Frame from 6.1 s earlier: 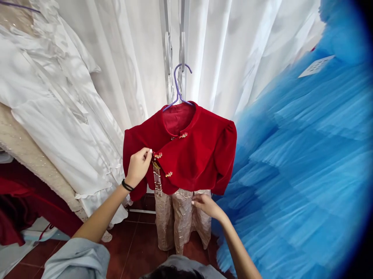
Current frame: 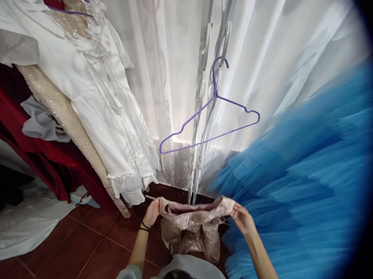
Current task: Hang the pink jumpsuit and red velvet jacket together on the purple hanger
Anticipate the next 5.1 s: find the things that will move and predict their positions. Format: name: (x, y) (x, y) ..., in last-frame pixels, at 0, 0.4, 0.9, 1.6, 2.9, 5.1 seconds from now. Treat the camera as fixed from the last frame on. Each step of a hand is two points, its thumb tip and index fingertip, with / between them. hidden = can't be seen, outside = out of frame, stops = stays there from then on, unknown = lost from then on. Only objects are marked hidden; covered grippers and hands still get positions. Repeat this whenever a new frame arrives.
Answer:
pink brocade jumpsuit: (192, 229) (188, 202) (200, 194) (211, 174) (204, 174) (188, 171)
left hand: (162, 201)/(165, 202) (147, 165)/(137, 157) (176, 148)/(165, 133) (164, 128)/(160, 126) (170, 119)/(167, 120) (189, 220)/(185, 198)
right hand: (233, 207)/(231, 208) (241, 176)/(240, 171) (244, 168)/(253, 162) (267, 132)/(265, 129) (250, 123)/(248, 124) (270, 197)/(250, 196)

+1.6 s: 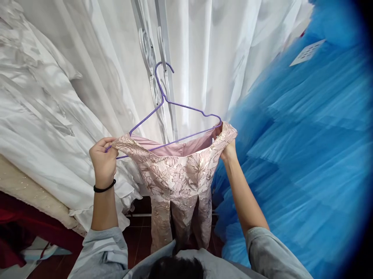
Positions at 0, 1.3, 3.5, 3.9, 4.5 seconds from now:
red velvet jacket: hidden hidden (223, 189) (204, 163) (218, 161)
pink brocade jumpsuit: (180, 182) (166, 187) (166, 196) stops
left hand: (122, 142)/(118, 141) (128, 131)/(127, 132) (175, 232)/(170, 208) (188, 210)/(185, 197) (183, 197)/(178, 196)
right hand: (223, 126)/(222, 123) (206, 121)/(206, 122) (234, 190)/(220, 192) (229, 139)/(225, 139) (250, 140)/(240, 146)

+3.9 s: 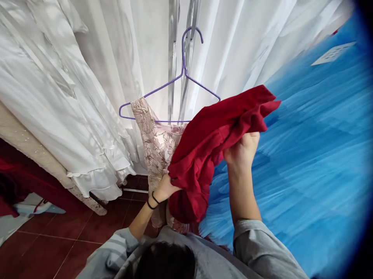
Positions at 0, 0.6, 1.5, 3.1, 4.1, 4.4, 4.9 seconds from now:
red velvet jacket: (210, 143) (225, 141) (144, 165) (109, 113) (155, 131) (152, 133) (152, 122)
left hand: (185, 183)/(182, 173) (183, 171)/(179, 169) (114, 125)/(105, 118) (60, 74)/(65, 73) (148, 107)/(140, 102) (145, 107)/(135, 105) (129, 107)/(127, 116)
right hand: (243, 119)/(238, 121) (264, 122)/(250, 129) (168, 171)/(161, 158) (129, 67)/(127, 62) (161, 88)/(164, 90) (154, 90)/(144, 94) unknown

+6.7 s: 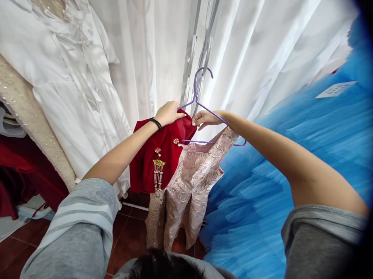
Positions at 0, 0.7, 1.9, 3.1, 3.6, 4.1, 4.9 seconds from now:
red velvet jacket: (160, 151) (161, 149) (171, 142) (178, 141) (178, 144) (178, 139) (183, 144)
left hand: (183, 115)/(178, 117) (185, 114)/(178, 117) (184, 112)/(176, 118) (181, 114)/(174, 117) (182, 115)/(175, 117) (182, 113)/(174, 117) (201, 130)/(198, 127)
right hand: (193, 129)/(193, 127) (192, 131)/(195, 131) (227, 115)/(225, 117) (237, 115)/(236, 109) (243, 108)/(241, 119) (232, 121)/(232, 127) (239, 134)/(239, 131)

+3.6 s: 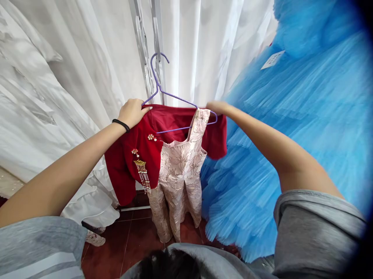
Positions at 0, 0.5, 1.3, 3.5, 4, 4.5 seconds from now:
red velvet jacket: (156, 138) (155, 133) (160, 137) (183, 126) (176, 138) (167, 143)
left hand: (151, 108)/(145, 112) (150, 107)/(144, 112) (173, 118)/(170, 116) unknown
right hand: (207, 90)/(208, 100) (201, 104)/(202, 109) (207, 114)/(208, 112) (237, 98)/(246, 100) (225, 155)/(228, 155) (219, 141)/(212, 141)

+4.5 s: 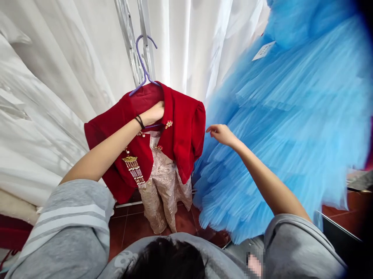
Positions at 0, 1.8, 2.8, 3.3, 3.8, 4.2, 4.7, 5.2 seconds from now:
left hand: (177, 99)/(177, 103) (127, 114)/(132, 110) (141, 120)/(142, 116) (146, 123)/(145, 125) (153, 119)/(161, 111) (135, 133)/(134, 135) (134, 125)/(133, 130) (124, 153)/(123, 149)
right hand: (211, 134)/(204, 134) (160, 161)/(160, 159) (159, 138)/(165, 114) (166, 151)/(162, 146) (130, 161)/(131, 145) (183, 169)/(180, 171) (176, 175)/(179, 178) (169, 184)/(173, 188)

